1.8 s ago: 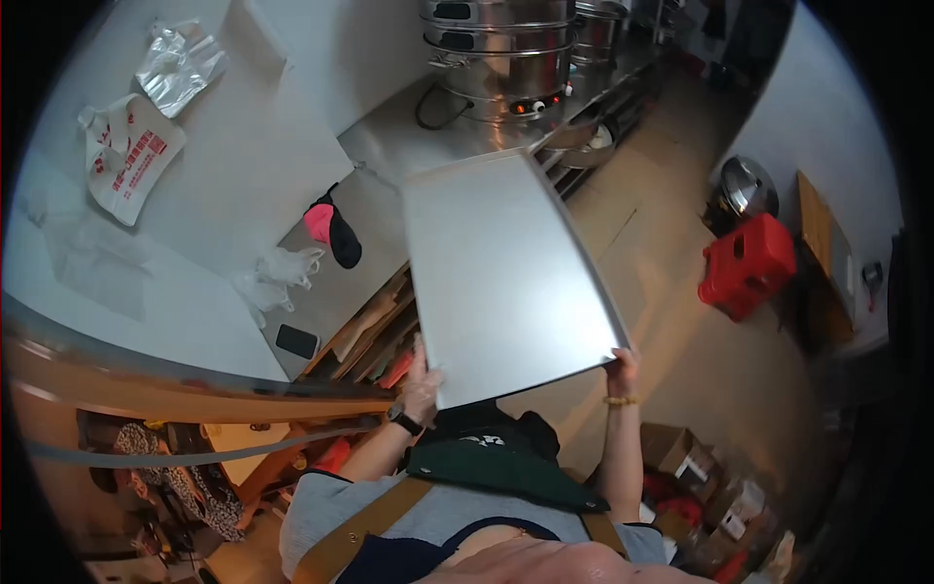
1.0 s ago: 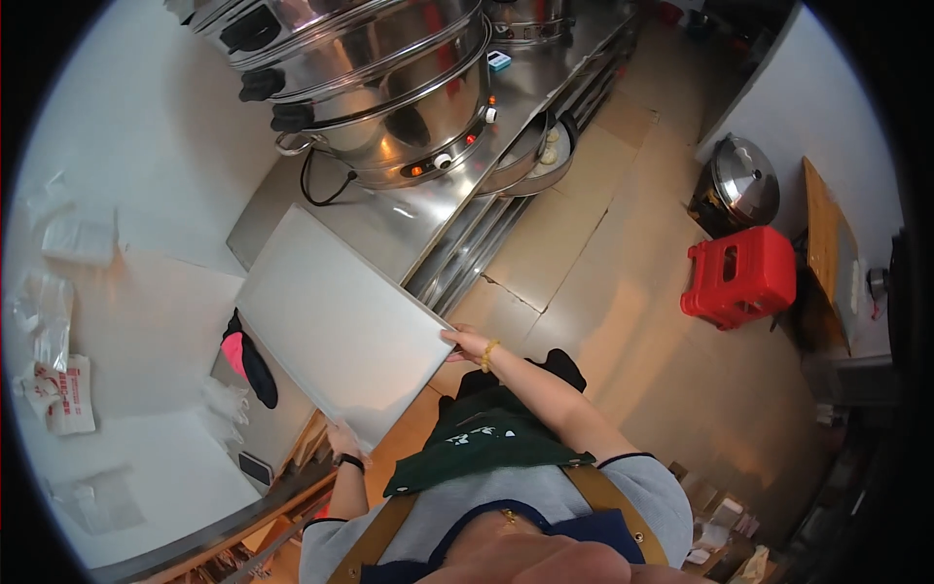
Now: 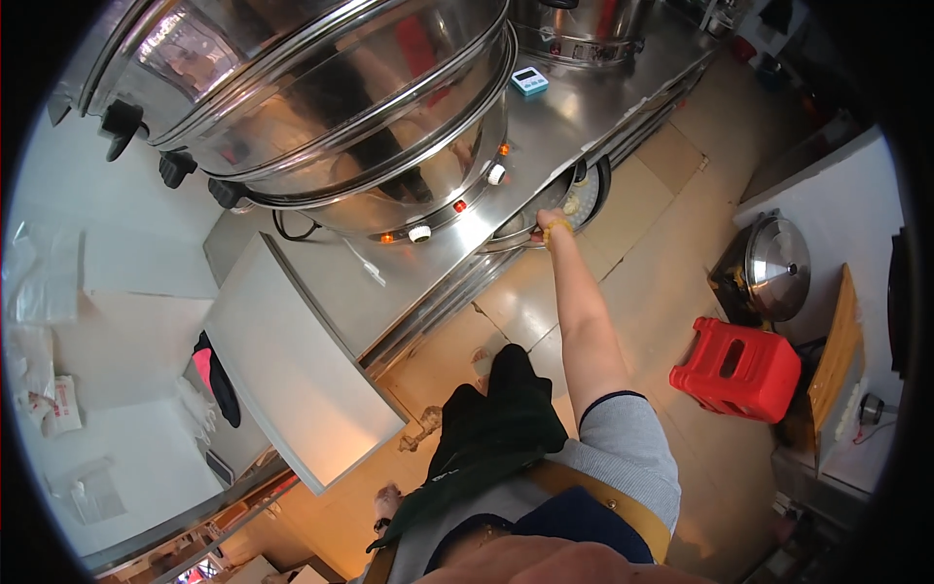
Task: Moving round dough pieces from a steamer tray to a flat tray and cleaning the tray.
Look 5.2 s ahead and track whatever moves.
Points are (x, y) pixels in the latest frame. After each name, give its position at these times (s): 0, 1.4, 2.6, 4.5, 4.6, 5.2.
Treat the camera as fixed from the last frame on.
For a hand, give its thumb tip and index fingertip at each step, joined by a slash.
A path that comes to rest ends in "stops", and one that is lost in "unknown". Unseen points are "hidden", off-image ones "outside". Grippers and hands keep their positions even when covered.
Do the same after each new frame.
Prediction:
round metal steamer tray: (525, 212) (511, 299) (574, 325) (529, 310) (530, 310) (542, 301)
round speckled dough bun: hidden hidden (288, 251) (243, 245) (241, 244) (264, 241)
round speckled dough bun: hidden (489, 339) (489, 339) (489, 339) (489, 339) (294, 260)
left hand: (396, 483)/(395, 487) (506, 373)/(487, 345) (312, 266)/(280, 250) (268, 257)/(251, 247) (260, 253)/(245, 243) (291, 252)/(272, 254)
right hand: (538, 215)/(535, 220) (576, 368)/(578, 357) (642, 404)/(642, 394) (600, 392)/(603, 385) (601, 393)/(604, 385) (602, 379)/(605, 369)

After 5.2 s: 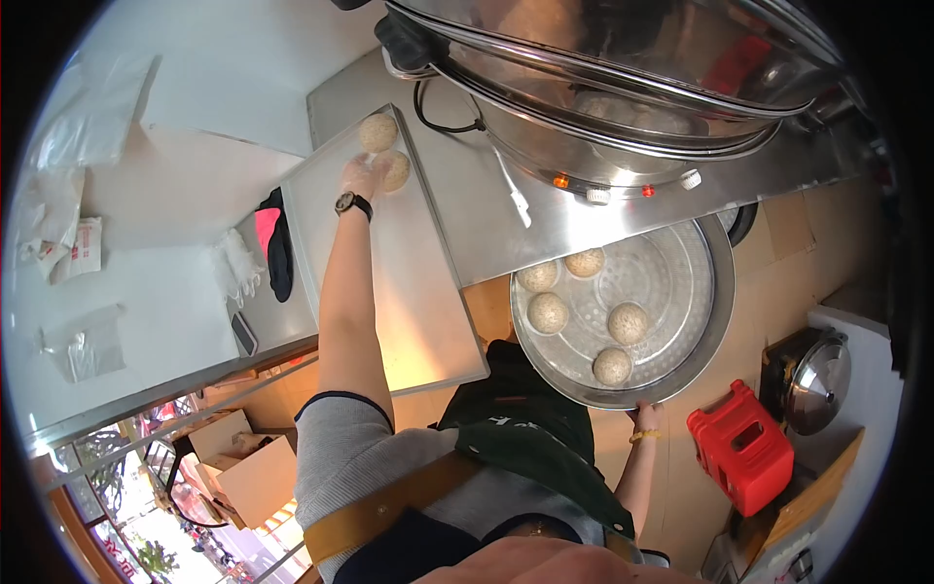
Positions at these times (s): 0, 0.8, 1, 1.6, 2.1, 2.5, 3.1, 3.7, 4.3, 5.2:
round metal steamer tray: (622, 304) (600, 290) (599, 288) (610, 303) (605, 291) (596, 284) (610, 296) (616, 295) (611, 293) (598, 286)
round speckled dough bun: (391, 171) (367, 177) stops
round speckled dough bun: (585, 261) (574, 255) (577, 255) (377, 215) stops
round speckled dough bun: (628, 323) (628, 323) (628, 323) (628, 323) (628, 323) (621, 320) (419, 294) (399, 255) (396, 267) (396, 267)
round speckled dough bun: (539, 273) (539, 273) (539, 273) (539, 273) (539, 273) (539, 273) (539, 273) (539, 273) (539, 273) (564, 268)
left hand: (384, 159)/(361, 154) (574, 269)/(556, 234) (579, 268)/(557, 235) (398, 217)/(363, 210) (496, 280)/(487, 257) (608, 338)/(617, 297) (449, 297)/(402, 272) (407, 254)/(371, 241) (388, 235)/(373, 225) (566, 279)/(547, 254)
right hand: (639, 400)/(645, 391) (622, 394)/(626, 384) (620, 391)/(624, 381) (628, 400)/(634, 391) (624, 392)/(627, 383) (617, 386)/(620, 381) (631, 392)/(635, 384) (638, 391)/(642, 381) (635, 391)/(640, 382) (627, 381)/(630, 373)

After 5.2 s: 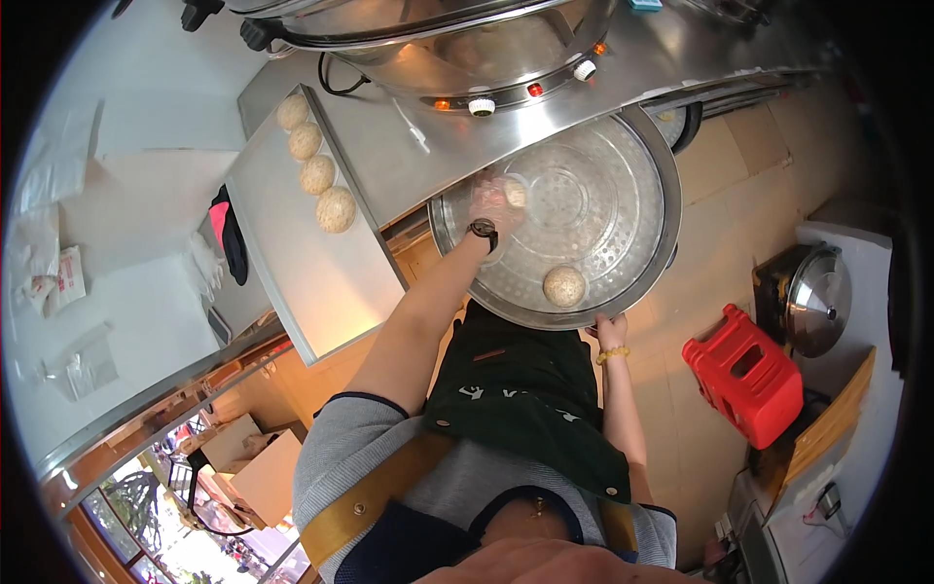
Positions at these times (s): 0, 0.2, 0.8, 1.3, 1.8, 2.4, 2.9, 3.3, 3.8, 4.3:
round metal steamer tray: (558, 216) (564, 222) (583, 235) (564, 222) (582, 224) (590, 221) (599, 235) stops
round speckled dough bun: (293, 112) (293, 112) (293, 112) (293, 112) (293, 112) (293, 112) (293, 112) (298, 89) (299, 101) (299, 101)
round speckled dough bun: (509, 193) (527, 223) (367, 243) (354, 249) stops
round speckled dough bun: (484, 243) (484, 243) (484, 243) (488, 241) (416, 285) (387, 282) (392, 297) stops
left hand: (518, 208)/(498, 185) (537, 240)/(528, 208) (385, 247)/(355, 229) (487, 247)/(482, 226) (438, 299)/(395, 261) (396, 291)/(364, 280) (324, 140)/(296, 140) (307, 101)/(289, 93) (321, 129)/(297, 125) (335, 170)/(319, 161)
right hand: (597, 313)/(601, 305) (598, 318)/(601, 313) (611, 324)/(614, 316) (603, 316)/(606, 308) (614, 318)/(620, 311) (619, 317)/(624, 307) (626, 329)/(632, 323) (627, 340)/(634, 330) stops

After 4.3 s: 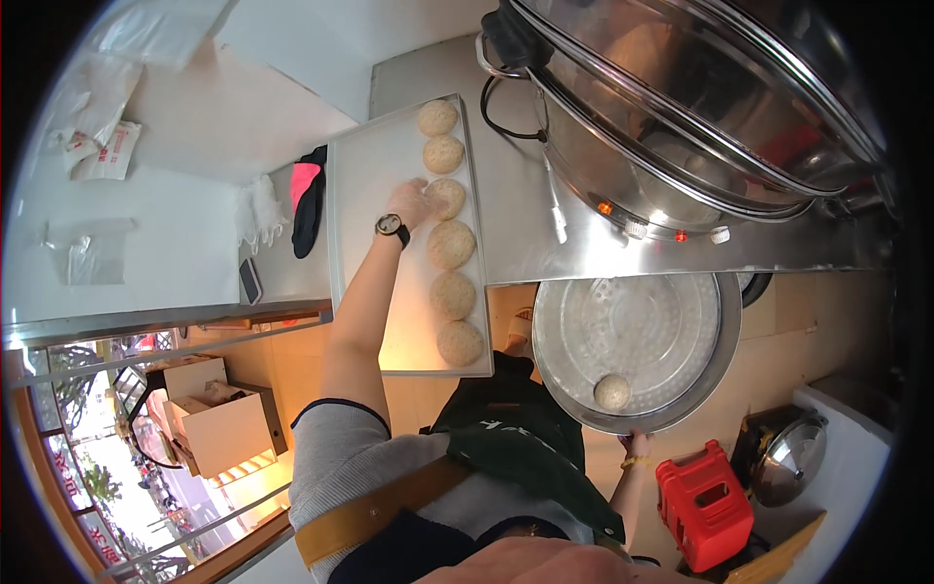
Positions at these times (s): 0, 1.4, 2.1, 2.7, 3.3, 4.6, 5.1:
round metal steamer tray: (636, 342) (623, 326) (622, 314) (629, 327) (641, 328) (659, 314) (712, 279)
round speckled dough bun: (445, 199) (468, 218) stops
round speckled dough bun: (611, 391) (611, 391) (611, 391) (612, 380) (419, 325) (440, 323) (440, 323)
left hand: (441, 200)/(423, 183) (466, 332)/(439, 304) (597, 376)/(603, 346) (607, 396)/(610, 358) (429, 338)/(403, 300) (544, 370)/(545, 357) (539, 355)/(533, 345)
right hand: (633, 428)/(637, 422) (627, 408)/(630, 403) (623, 399)/(625, 395) (629, 408)/(634, 403) (637, 410)/(639, 407) (646, 401)/(643, 396) (698, 340)/(692, 338)

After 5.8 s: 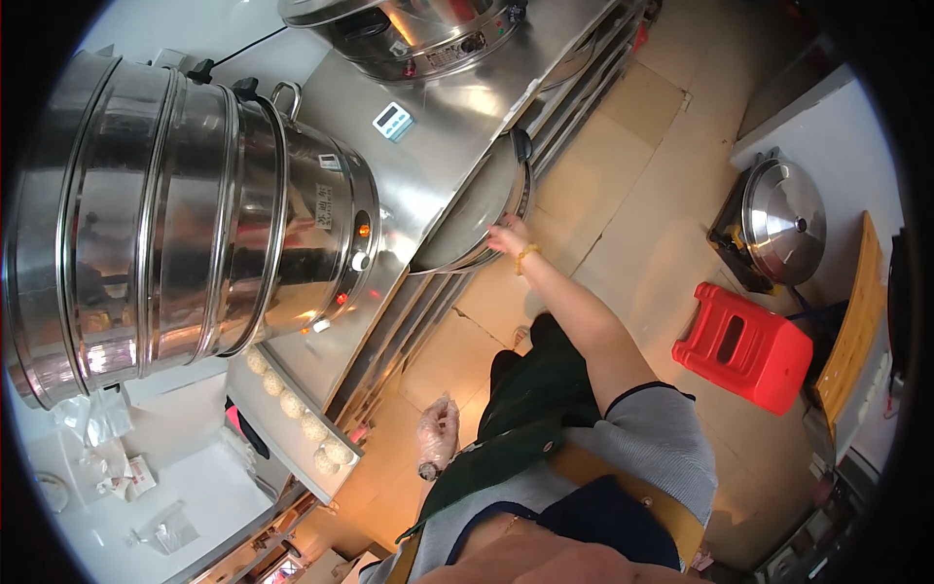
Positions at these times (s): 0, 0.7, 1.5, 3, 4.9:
round metal steamer tray: (474, 209) (450, 216) stops
perforated metal steamer tray: (569, 66) (570, 70) (597, 106) (590, 81) (695, 142)
translucent round steamer liner: hidden hidden (588, 123) (590, 85) (683, 156)
left hand: (452, 406)/(446, 401) (545, 346)/(533, 343) (566, 318)/(552, 324) (580, 378)/(572, 383) (631, 93)/(624, 94)
right hand: (485, 225)/(494, 214) (572, 98)/(567, 75) (648, 197)/(655, 181) (590, 107)/(590, 115) (732, 256)/(728, 250)

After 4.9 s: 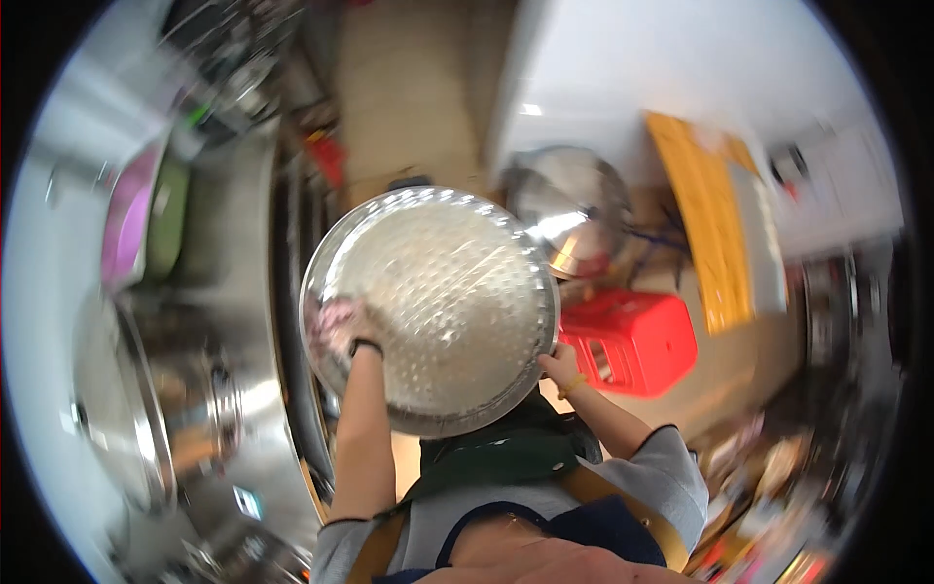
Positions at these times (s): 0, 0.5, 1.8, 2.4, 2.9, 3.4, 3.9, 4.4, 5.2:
perforated metal steamer tray: (430, 310) (517, 354) (716, 383) (746, 391) (758, 374) (746, 339) (665, 472) (573, 520) (470, 495)
pink swirled bun: (336, 318) (457, 293) (752, 344) (758, 277) (763, 293) stops
translucent round steamer liner: (435, 307) (521, 356) (715, 384) (745, 392) (757, 374) (743, 340) (660, 476) (531, 465) (475, 472)
left hand: (347, 301)/(344, 305) (478, 286)/(417, 281) (743, 336)/(742, 322) (749, 262)/(744, 259) (745, 284)/(738, 257) (737, 370)/(720, 351) (622, 557)/(603, 544) (551, 568)/(515, 562) (442, 557)/(395, 546)
right hand: (542, 356)/(536, 349) (551, 454)/(549, 447) (701, 464)/(698, 461) (735, 457)/(734, 454) (756, 441)/(754, 438) (757, 411)/(756, 406) (705, 429)/(703, 423) (617, 426)/(622, 403) (407, 503)/(400, 503)

